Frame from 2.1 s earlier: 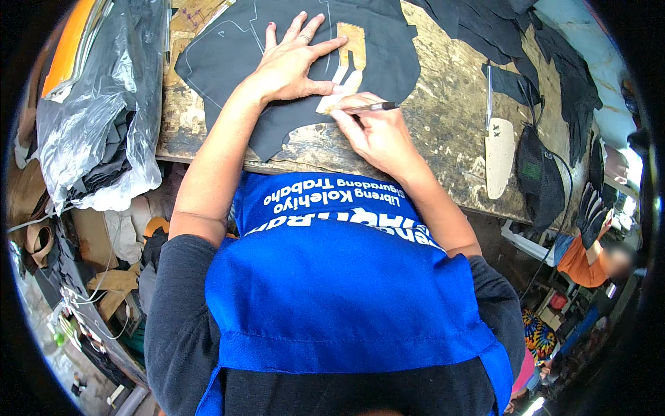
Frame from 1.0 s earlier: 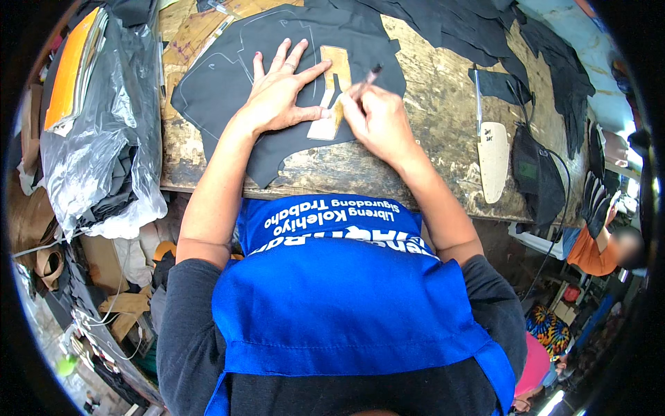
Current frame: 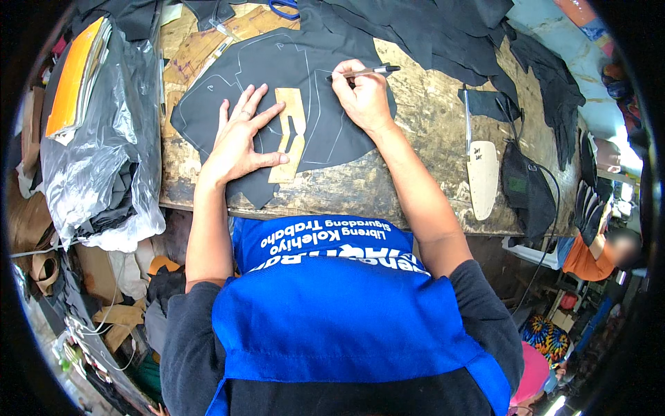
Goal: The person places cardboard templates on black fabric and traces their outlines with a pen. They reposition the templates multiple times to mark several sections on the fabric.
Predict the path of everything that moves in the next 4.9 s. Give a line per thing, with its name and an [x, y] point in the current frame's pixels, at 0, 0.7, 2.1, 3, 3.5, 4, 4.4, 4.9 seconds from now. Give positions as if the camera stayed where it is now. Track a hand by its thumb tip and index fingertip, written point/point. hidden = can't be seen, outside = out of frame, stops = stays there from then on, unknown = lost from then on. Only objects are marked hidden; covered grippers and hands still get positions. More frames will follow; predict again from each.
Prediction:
clear pen with black tip: [364, 73] [371, 64] [376, 71] [460, 68] [462, 67] [437, 88] [441, 126] [420, 130]
narrow angled cardboard template with slots: [291, 133] [290, 134] [303, 129] [344, 101] [361, 88] [366, 86] [365, 109] [368, 107]
left hand: [285, 164]/[281, 105] [283, 165]/[278, 105] [309, 133]/[288, 81] [330, 132]/[322, 83] [353, 118]/[343, 67] [363, 119]/[347, 67] [355, 146]/[352, 89] [357, 143]/[353, 86]
right hand: [335, 77]/[337, 76] [337, 69]/[341, 74] [342, 73]/[337, 76] [437, 51]/[427, 46] [438, 51]/[428, 46] [421, 74]/[408, 71] [420, 107]/[409, 101] [388, 127]/[386, 122]

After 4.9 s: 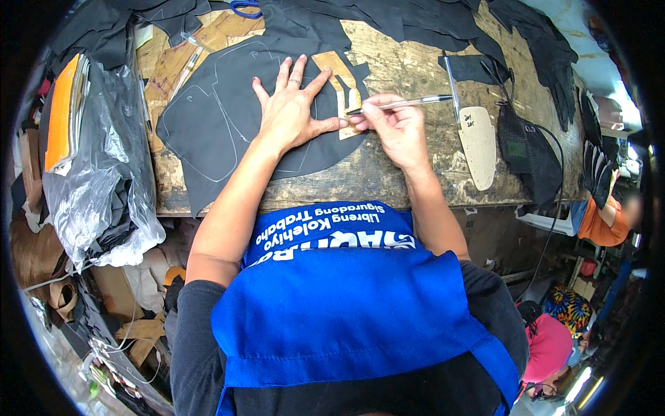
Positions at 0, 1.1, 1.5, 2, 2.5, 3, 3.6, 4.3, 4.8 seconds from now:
clear pen with black tip: [400, 104] [358, 53] [336, 35] [349, 32] [376, 64] [395, 132] [385, 128] [366, 66] [334, 35]
left hand: [341, 127]/[328, 71] [341, 135]/[317, 74] [342, 137]/[337, 85] [341, 133]/[338, 84] [344, 134]/[349, 93] [344, 133]/[348, 93] [343, 133]/[348, 93] [342, 131]/[324, 71] [339, 132]/[340, 99]
right hand: [366, 105]/[364, 101] [333, 69]/[337, 68] [312, 49]/[317, 49] [329, 41]/[334, 41] [352, 67]/[356, 68] [363, 138]/[365, 137] [361, 128]/[364, 130] [339, 88]/[343, 87] [314, 54]/[322, 53]

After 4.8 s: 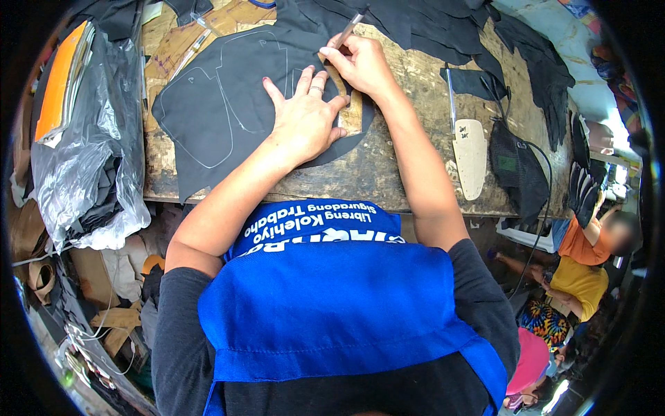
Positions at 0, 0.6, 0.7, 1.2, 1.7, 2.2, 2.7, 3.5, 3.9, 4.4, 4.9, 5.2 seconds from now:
clear pen with black tip: [344, 34] [349, 28] [351, 29] [356, 28] [371, 34] [389, 123] [407, 125] [408, 121] [389, 134] [377, 135] [364, 37] [367, 33]
narrow angled cardboard template with slots: [348, 94] [346, 93] [346, 92] [346, 91] [346, 88] [301, 96] [255, 108] [257, 109] [347, 88] stops
left hand: [337, 131]/[341, 98] [340, 134]/[355, 92] stops
right hand: [321, 50]/[329, 50] [319, 41]/[328, 41] [321, 41]/[329, 41] [323, 39]/[330, 40] [348, 39]/[350, 40] [367, 114]/[369, 114] [370, 117]/[369, 114] [376, 110]/[373, 113] [374, 108]/[372, 98] [364, 111]/[364, 96] [333, 43]/[334, 42] [337, 38]/[344, 38]

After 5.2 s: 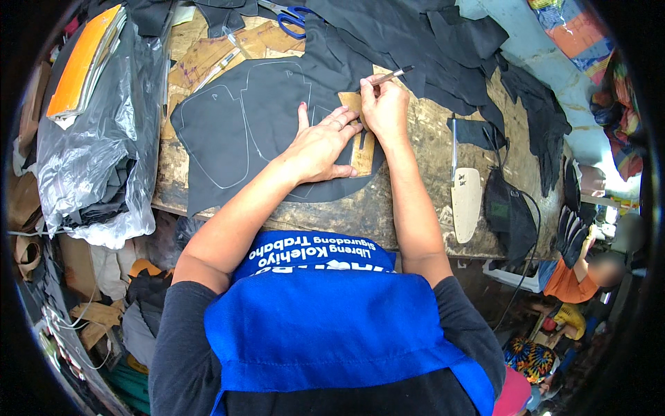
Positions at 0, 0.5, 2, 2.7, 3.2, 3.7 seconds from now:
clear pen with black tip: [387, 78] [381, 77] [457, 117] [457, 130] [491, 162] [502, 189]
large rounded black fabric with traced outlines: [272, 132] [272, 132] [278, 95] [282, 86] [333, 95] [349, 107]
right hand: [358, 79]/[364, 80] [361, 79]/[364, 80] [423, 94]/[434, 82] [428, 98]/[441, 92] [468, 130]/[485, 128] [484, 158]/[500, 158]

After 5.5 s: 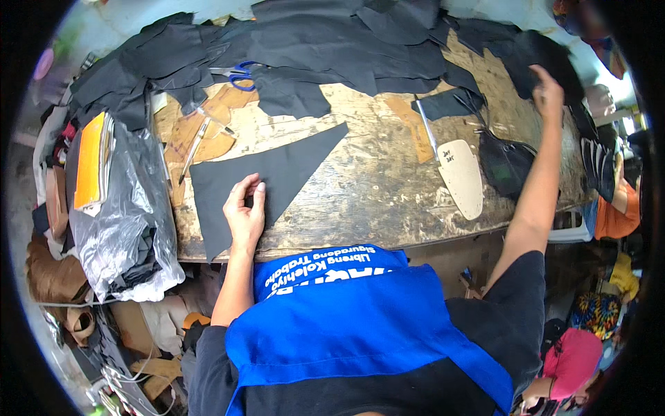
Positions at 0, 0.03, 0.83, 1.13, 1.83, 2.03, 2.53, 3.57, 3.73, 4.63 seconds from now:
clear pen with black tip: hidden hidden [461, 92] [477, 61] [360, 106] [470, 140] [507, 152] [509, 207] [509, 197] hidden
large rounded black fabric with traced outlines: [540, 64] [535, 67] [499, 91] [504, 95] stops
triangular black fabric piece: [260, 179] [260, 179] [260, 179] [260, 179] [260, 179] [260, 178] [262, 183] [262, 183] [262, 183] [281, 173]
black pouch with straps: [506, 166] [506, 166] [506, 166] [506, 166] [506, 166] [506, 166] [531, 190] [520, 173] [519, 172] [516, 181]
small black fabric scrap: [447, 104] [447, 104] [447, 104] [447, 104] [418, 77] [410, 79] stops
left hand: [261, 184]/[256, 175] [261, 185]/[256, 175] [263, 182]/[259, 173] [264, 182]/[260, 173] [257, 181]/[251, 167] [220, 187]/[211, 178] [223, 193]/[208, 184] [226, 192]/[211, 183] [226, 192]/[210, 182] [242, 173]/[200, 162]
right hand: [540, 87]/[532, 66] [530, 91]/[523, 75] [466, 80]/[468, 74] [480, 54]/[482, 50] [356, 97]/[369, 86] [458, 131]/[482, 126] [508, 148]/[514, 144] [500, 180]/[513, 195] [509, 171]/[517, 184] [311, 358]/[284, 344]

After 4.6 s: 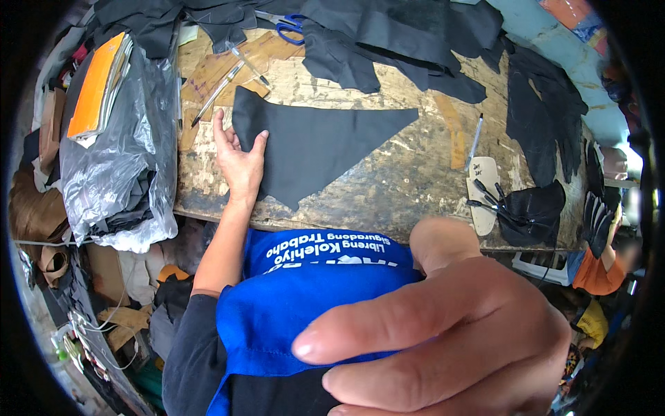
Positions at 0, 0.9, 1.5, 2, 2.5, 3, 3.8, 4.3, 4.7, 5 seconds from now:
clear pen with black tip: hidden [454, 140] [483, 191] [469, 192] [485, 170] [452, 199] [458, 175] [455, 175] [510, 211] [524, 219]
narrow angled cardboard template with slots: [454, 127] [448, 114] [477, 160] [481, 177] [488, 160] [450, 182] [464, 163] [465, 163] [458, 176] [458, 176]
triangular black fabric piece: [306, 142] [320, 149] [321, 146] [319, 146] [319, 145] [318, 146] [311, 148] stops
wide brown cardboard template with purple marks: [208, 77] [208, 77] [208, 77] [208, 77] [208, 77] [208, 77] [208, 77] [210, 58] [224, 52] [250, 72]
bluish clear ballpoint pen: [475, 141] [475, 141] [475, 141] [475, 141] [475, 141] [446, 152] stops
left hand: [265, 133]/[221, 111] [257, 135]/[257, 120] [256, 134]/[254, 119] [256, 132]/[254, 117] [257, 133]/[256, 116] [259, 132]/[257, 115] [219, 89]/[206, 77] [192, 55]/[190, 53] [188, 55]/[196, 48] [213, 78]/[222, 71]
right hand: [375, 373]/[345, 359] [430, 131]/[453, 124] [474, 175]/[484, 163] [473, 193]/[478, 173] [468, 168]/[489, 149] [440, 193]/[450, 177] [451, 165]/[475, 161] [452, 165]/[469, 160] [507, 188]/[517, 190] [521, 208]/[535, 205]

